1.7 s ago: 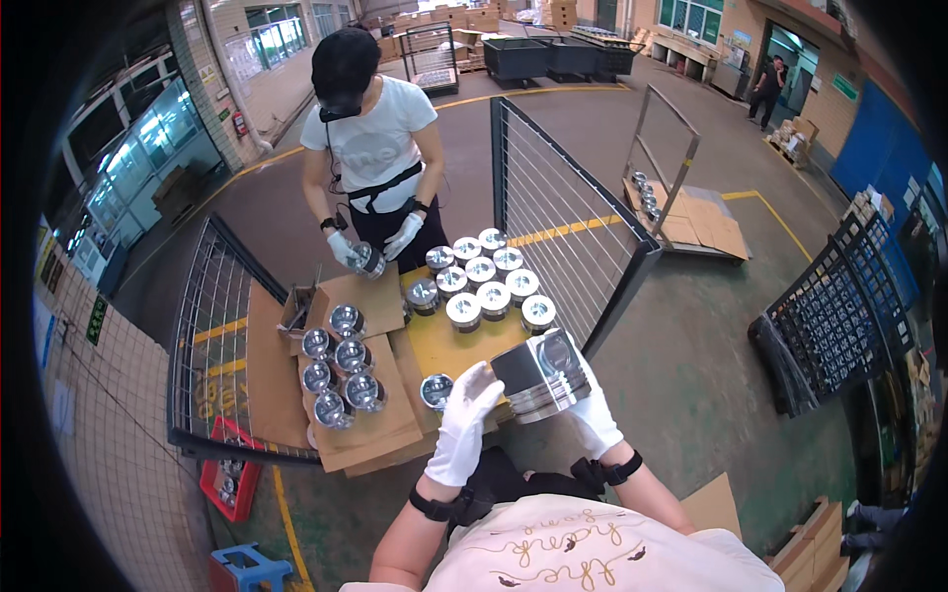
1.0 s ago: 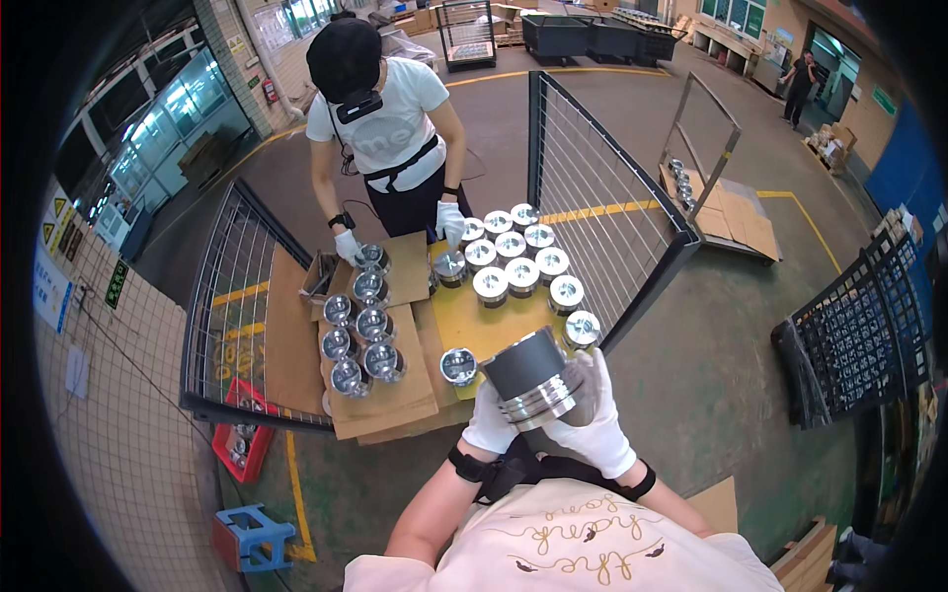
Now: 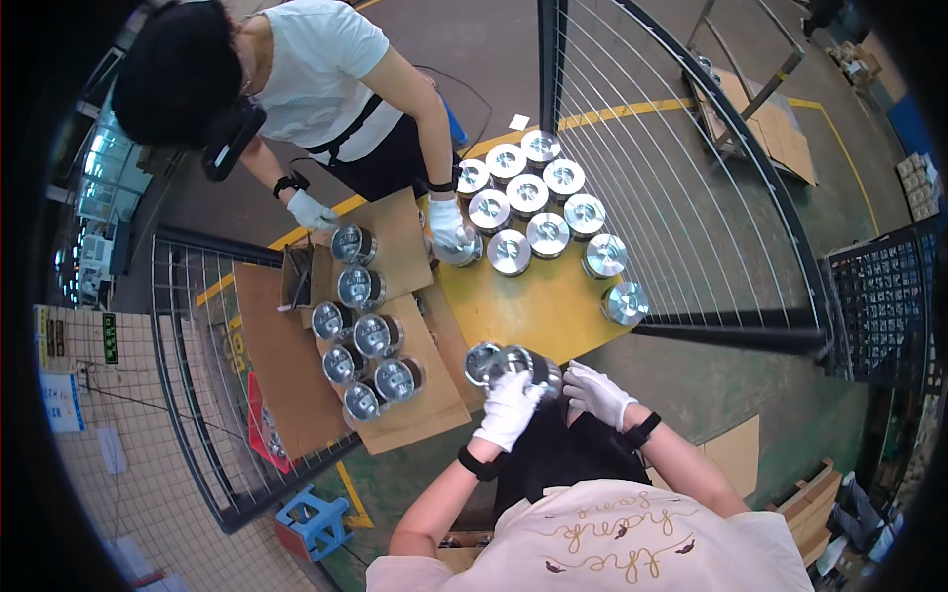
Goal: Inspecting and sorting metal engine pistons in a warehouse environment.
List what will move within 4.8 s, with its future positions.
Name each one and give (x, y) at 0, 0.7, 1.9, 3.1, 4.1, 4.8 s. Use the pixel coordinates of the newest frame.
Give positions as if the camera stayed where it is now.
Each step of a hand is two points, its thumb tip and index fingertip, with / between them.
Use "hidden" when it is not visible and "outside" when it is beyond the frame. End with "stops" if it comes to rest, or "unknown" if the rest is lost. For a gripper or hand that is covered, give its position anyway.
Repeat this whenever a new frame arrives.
silver metal piston: (524, 374) (467, 326) stops
silver metal piston: (508, 252) (508, 252) (599, 446) (686, 466) (668, 470) (581, 403)
left hand: (543, 386)/(531, 381) (487, 344)/(485, 334) (581, 388)/(592, 401) (644, 471)/(635, 427) (670, 473)/(639, 414) (570, 393)/(578, 370)
right hand: (574, 369)/(562, 366) (518, 275)/(535, 286) (606, 441)/(603, 407) (696, 454)/(717, 403) (715, 432)/(671, 426) (602, 370)/(578, 375)

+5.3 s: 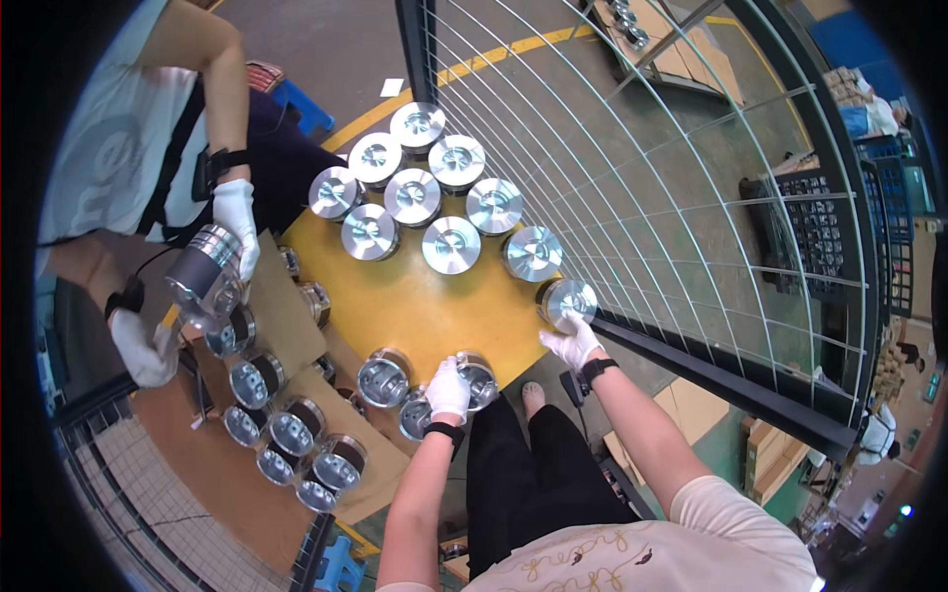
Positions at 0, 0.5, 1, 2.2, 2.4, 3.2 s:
silver metal piston: (567, 303) (553, 335) (568, 504) (688, 551) (668, 555) (674, 556)
left hand: (458, 371)/(456, 362) (482, 382)/(468, 355) (519, 422)/(540, 429) (636, 562)/(636, 520) (619, 542)/(618, 502) (657, 540)/(637, 543)
right hand: (564, 312)/(549, 325) (550, 350)/(551, 334) (574, 488)/(569, 439) (682, 533)/(701, 471) (663, 533)/(722, 498) (695, 491)/(651, 488)

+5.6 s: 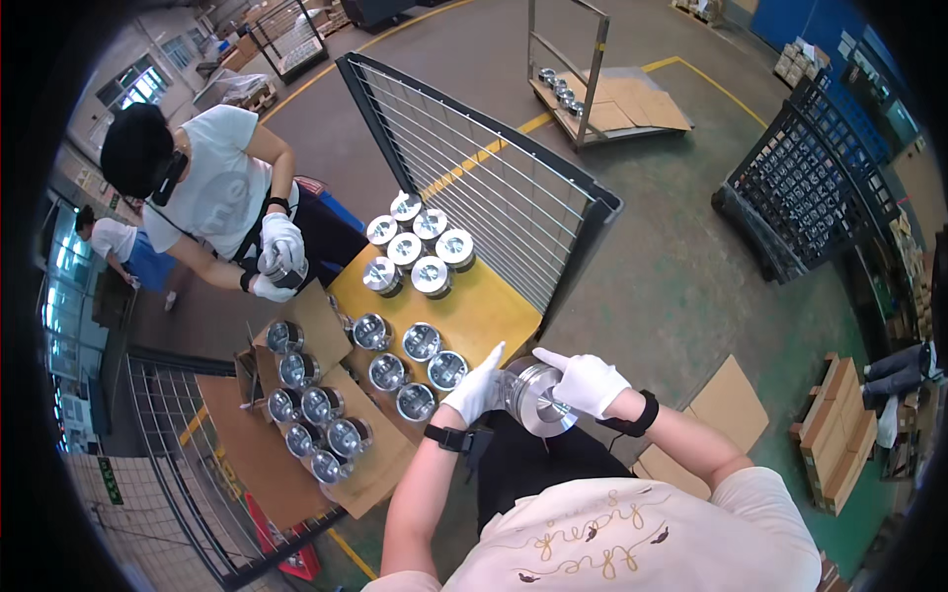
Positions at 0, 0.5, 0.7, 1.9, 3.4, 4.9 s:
silver metal piston: (539, 397) (558, 403) (558, 390) (531, 411) (500, 358) hidden
silver metal piston: (430, 275) (430, 275) (430, 275) (430, 275) (430, 275) (443, 314)
left hand: (500, 347)/(530, 370) (534, 374)/(556, 374) (516, 350)/(545, 349) (489, 387)/(532, 364) (521, 364)/(519, 358) (431, 360)/(425, 355)
right hand: (553, 387)/(541, 350) (588, 402)/(599, 354) (588, 415)/(571, 401) (559, 435)/(583, 375) (547, 362)/(539, 360) (464, 332)/(455, 324)

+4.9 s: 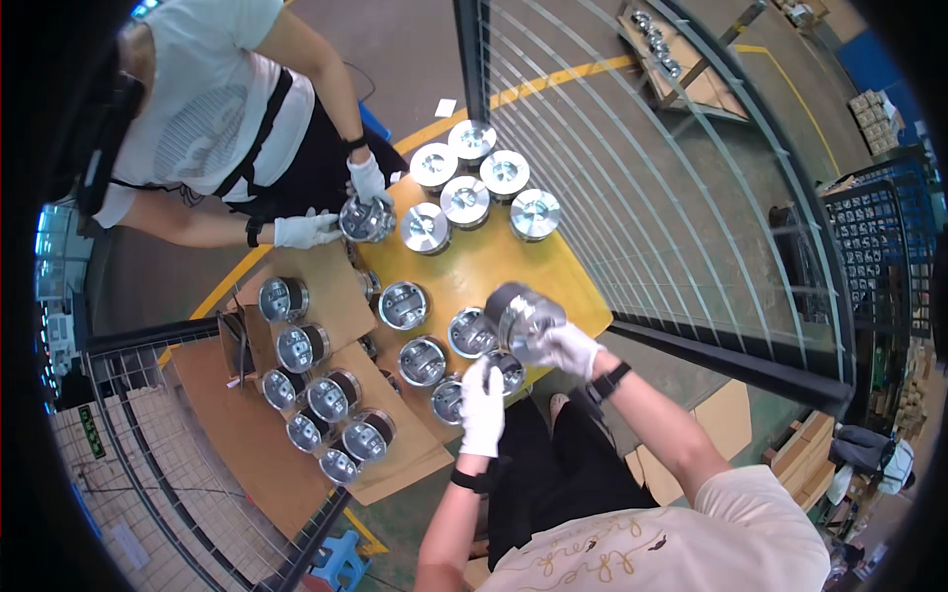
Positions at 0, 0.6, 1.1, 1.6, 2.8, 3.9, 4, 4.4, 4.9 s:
silver metal piston: (523, 320) (638, 479) (689, 503) (640, 522) (627, 463) (570, 421) (582, 425) (638, 468) (666, 476)
left hand: (498, 374)/(485, 361) (619, 446)/(619, 430) (660, 518)/(659, 484) (633, 492)/(670, 460) (653, 498)/(645, 471) (538, 393)/(558, 380) (544, 397)/(572, 385) (578, 446)/(590, 400) (625, 510)/(633, 456)
right hand: (541, 342)/(528, 324) (649, 491)/(668, 429) (693, 522)/(681, 470) (658, 527)/(710, 497) (654, 397)/(601, 393) (639, 462)/(642, 404) (638, 474)/(626, 422) (655, 503)/(609, 474) (678, 478)/(686, 416)

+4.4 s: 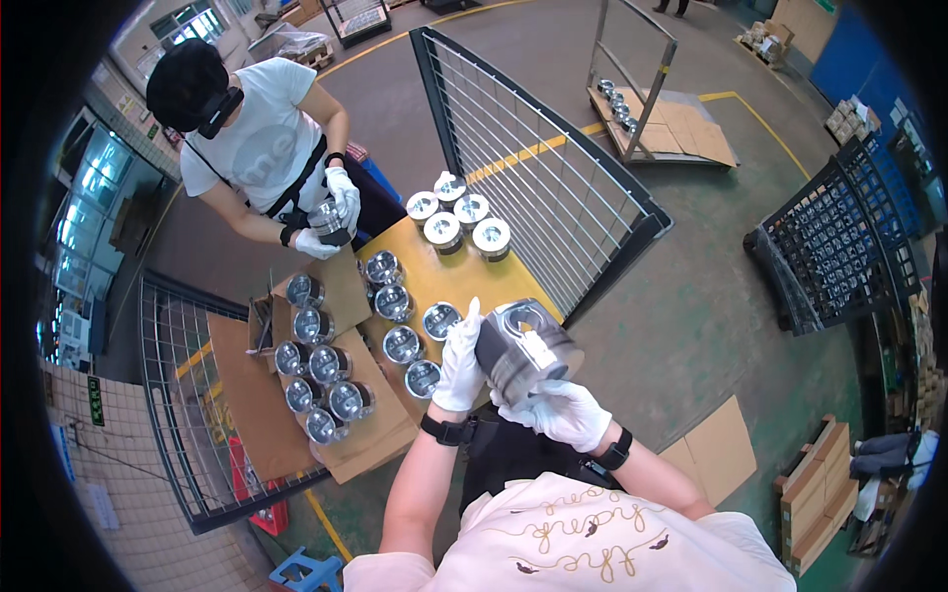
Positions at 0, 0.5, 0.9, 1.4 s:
silver metal piston: (526, 352) (545, 352) (517, 386) (519, 368)
left hand: (470, 321)/(486, 302) (500, 362)/(510, 328) (500, 352)/(534, 337) (481, 348)/(510, 336)
right hand: (542, 383)/(509, 369) (561, 358)/(564, 313) (542, 392)/(569, 332) (527, 433)/(577, 351)

